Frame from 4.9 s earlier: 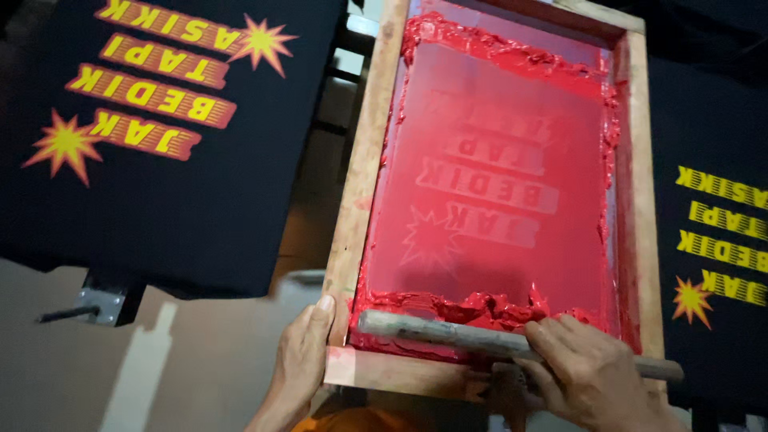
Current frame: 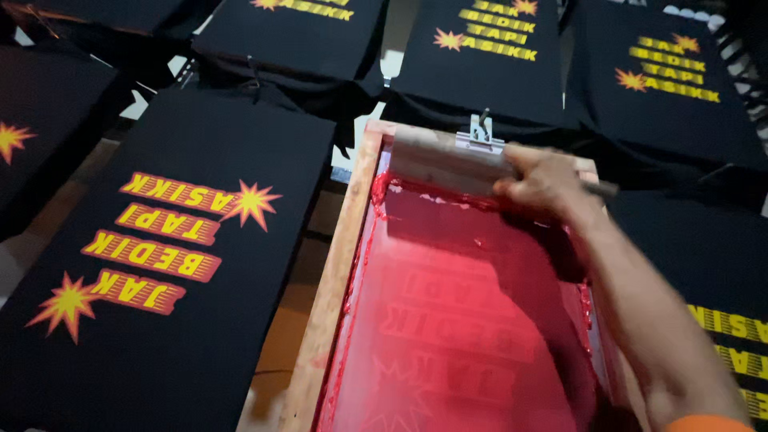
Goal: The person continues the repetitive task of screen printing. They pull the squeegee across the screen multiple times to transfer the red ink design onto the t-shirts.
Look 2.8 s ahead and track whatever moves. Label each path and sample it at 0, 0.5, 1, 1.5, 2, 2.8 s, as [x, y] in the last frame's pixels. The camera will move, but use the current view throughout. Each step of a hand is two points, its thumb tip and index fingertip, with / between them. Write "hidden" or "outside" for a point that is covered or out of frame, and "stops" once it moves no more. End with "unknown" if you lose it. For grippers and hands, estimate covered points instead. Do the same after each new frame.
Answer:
wooden squeegee: [486, 170] [488, 180] [479, 330] outside outside outside
wooden screen printing frame with red ink: hidden hidden [469, 329] [476, 339] [482, 340] [472, 334]
right hand: [499, 193]/[508, 175] [505, 194]/[520, 175] [525, 373]/[531, 343] outside outside outside

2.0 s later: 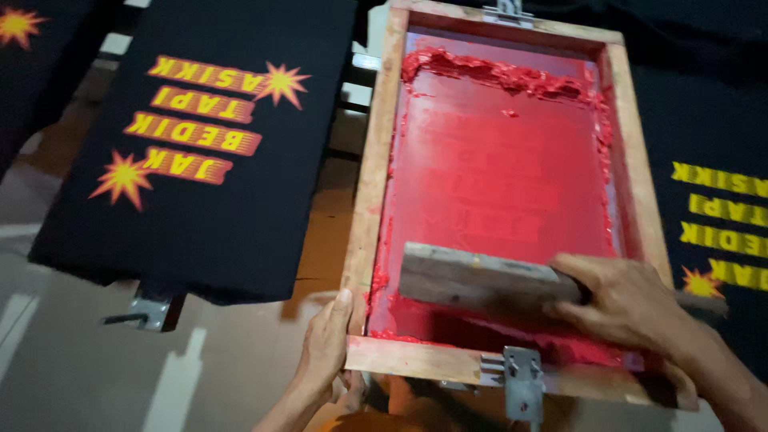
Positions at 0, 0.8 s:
right hand: [549, 316]/[556, 282] [585, 317]/[586, 273]

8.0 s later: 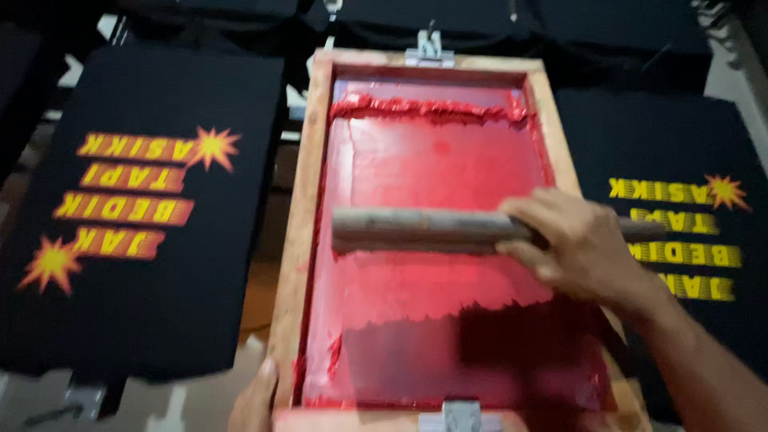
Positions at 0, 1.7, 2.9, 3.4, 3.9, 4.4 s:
wooden squeegee: [468, 232] [482, 405] [454, 402] [483, 411] [477, 390] [467, 380]
wooden screen printing frame with red ink: [444, 234] [443, 232] [447, 184] [472, 183] [463, 202] [458, 221]
left hand: [275, 366]/[281, 377] [285, 364]/[305, 382] [235, 353]/[260, 366] [270, 363]/[280, 390] [290, 342]/[299, 370] [302, 341]/[312, 333]
right hand: [504, 249]/[506, 222] outside/[494, 404] [672, 332]/[647, 379] [717, 328]/[676, 352] [646, 327]/[621, 358] [618, 332]/[598, 359]

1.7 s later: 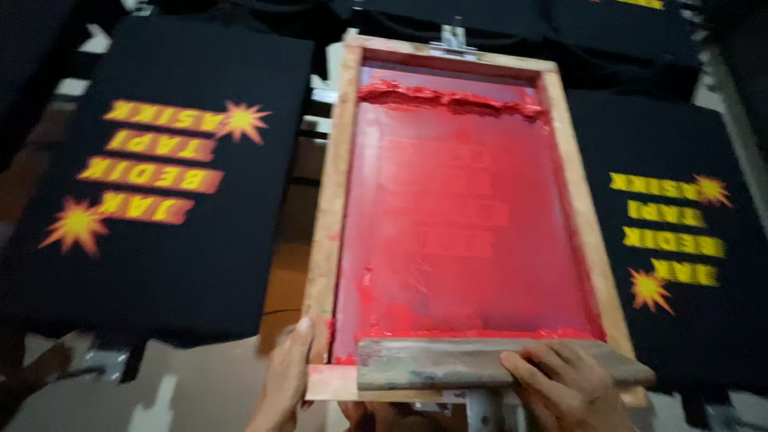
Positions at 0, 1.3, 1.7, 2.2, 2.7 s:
wooden squeegee: [498, 364] [466, 367] [499, 368] [488, 355] [474, 352]
wooden screen printing frame with red ink: [458, 210] [465, 165] [495, 160] [481, 181] [470, 203]
left hand: [305, 330]/[323, 349] [253, 320]/[275, 335] [297, 323]/[305, 350] [313, 308]/[318, 336] [317, 312]/[325, 307]
right hand: [524, 387]/[509, 361] [664, 304]/[640, 348] [705, 295]/[667, 320] [641, 300]/[616, 330] [613, 308]/[593, 335]

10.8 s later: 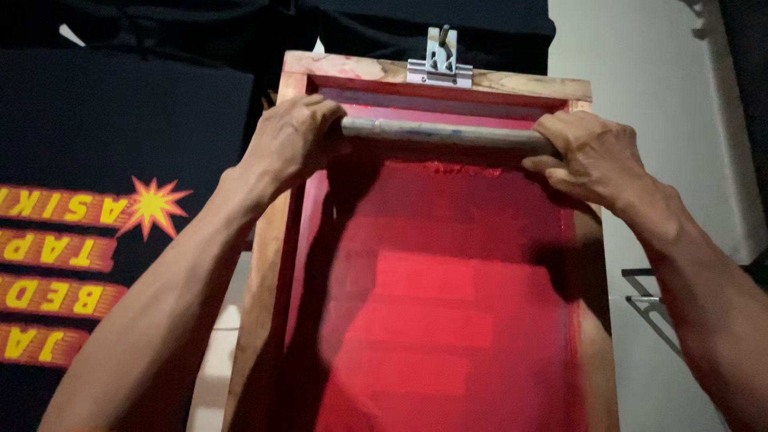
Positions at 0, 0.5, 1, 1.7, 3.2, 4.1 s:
wooden squeegee: [444, 139] [443, 136] [444, 142] [446, 205] outside [448, 139]
left hand: [345, 140]/[341, 125] [345, 139]/[334, 128] [349, 153]/[332, 136] [330, 215]/[330, 203] outside [332, 151]/[341, 131]
right hand: [530, 166]/[548, 151] [525, 166]/[544, 151] [506, 177]/[550, 154] [514, 241]/[564, 230] outside [549, 182]/[567, 160]

